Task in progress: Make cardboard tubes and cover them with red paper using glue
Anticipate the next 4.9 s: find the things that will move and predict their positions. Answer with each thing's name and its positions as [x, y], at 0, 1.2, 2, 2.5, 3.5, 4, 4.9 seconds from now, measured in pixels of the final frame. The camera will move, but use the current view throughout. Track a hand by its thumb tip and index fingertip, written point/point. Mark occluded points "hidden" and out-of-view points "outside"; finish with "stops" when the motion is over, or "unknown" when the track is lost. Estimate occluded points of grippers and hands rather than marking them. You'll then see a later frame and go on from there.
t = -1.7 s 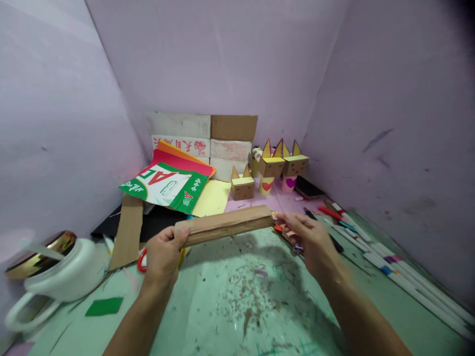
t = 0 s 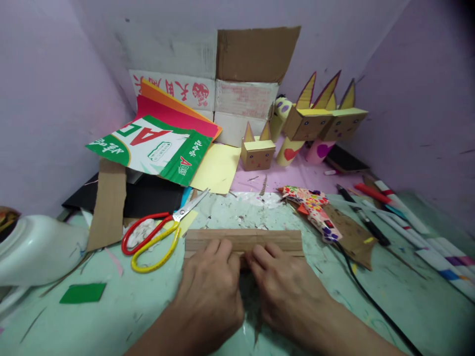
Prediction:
left hand: [229, 276]/[239, 272] [228, 245]/[219, 247] [231, 247]/[226, 244] [226, 250]/[225, 242] [232, 242]/[221, 239] stops
right hand: [262, 284]/[246, 270] [268, 244]/[256, 248] [281, 245]/[273, 242] [280, 245]/[269, 240] [273, 250]/[272, 243] [266, 242]/[264, 231] [266, 246]/[264, 234]

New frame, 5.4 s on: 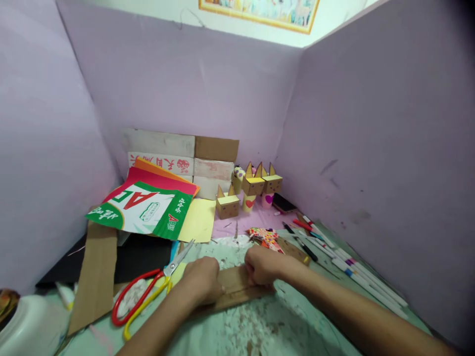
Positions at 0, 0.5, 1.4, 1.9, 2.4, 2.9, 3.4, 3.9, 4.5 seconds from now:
brown cardboard tube: [233, 287] [234, 286] [234, 287] [229, 280] [229, 278] [223, 282] [232, 284] [227, 285] [230, 288]

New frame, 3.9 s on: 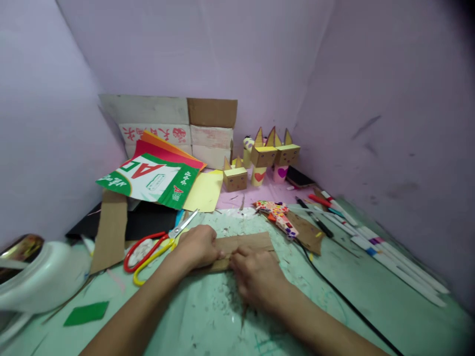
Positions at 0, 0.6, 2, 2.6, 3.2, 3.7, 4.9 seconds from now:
brown cardboard tube: [226, 251] [230, 254] [228, 251] [229, 252] [226, 253] [227, 228] [238, 239]
left hand: [222, 255]/[211, 254] [224, 258]/[214, 253] [216, 251]/[210, 252] [216, 250]/[214, 255] [196, 277]/[203, 243] [201, 256]/[197, 219] [240, 279]/[235, 247]
right hand: [238, 272]/[232, 271] [242, 263]/[240, 271] [238, 260]/[239, 260] [242, 256]/[243, 262] [262, 259]/[252, 230] [255, 230]/[274, 179] [229, 267]/[230, 230]

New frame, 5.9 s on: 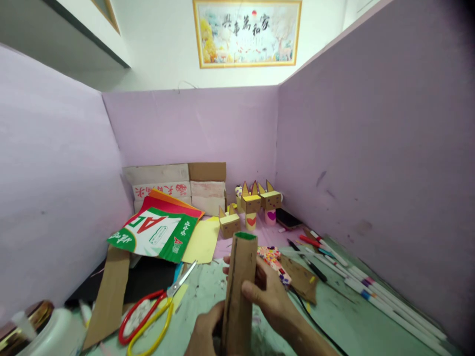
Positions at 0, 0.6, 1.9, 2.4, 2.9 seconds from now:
brown cardboard tube: [240, 294] [233, 301] [224, 298] [206, 289] [210, 290]
colorful patterned glue gun: [273, 263] [273, 263] [273, 263] [273, 263] [266, 254]
left hand: [249, 351]/[243, 308] [241, 329]/[238, 310] [210, 291]/[204, 295] [210, 295]/[200, 275] [214, 296]/[203, 277]
right hand: [246, 288]/[232, 259] [229, 282]/[225, 275] [227, 276]/[224, 275] [250, 279]/[250, 261] [280, 272]/[274, 269]

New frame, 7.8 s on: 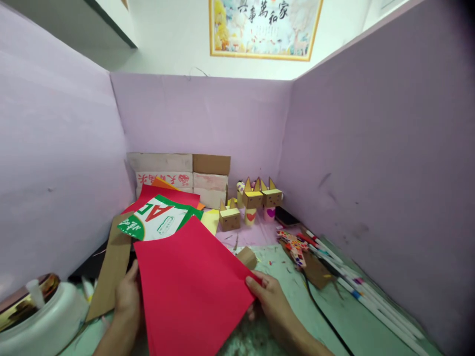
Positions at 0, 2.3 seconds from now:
red paper sheets: [191, 289] [206, 288]
right hand: [242, 275]/[240, 284] [257, 286]/[250, 280]

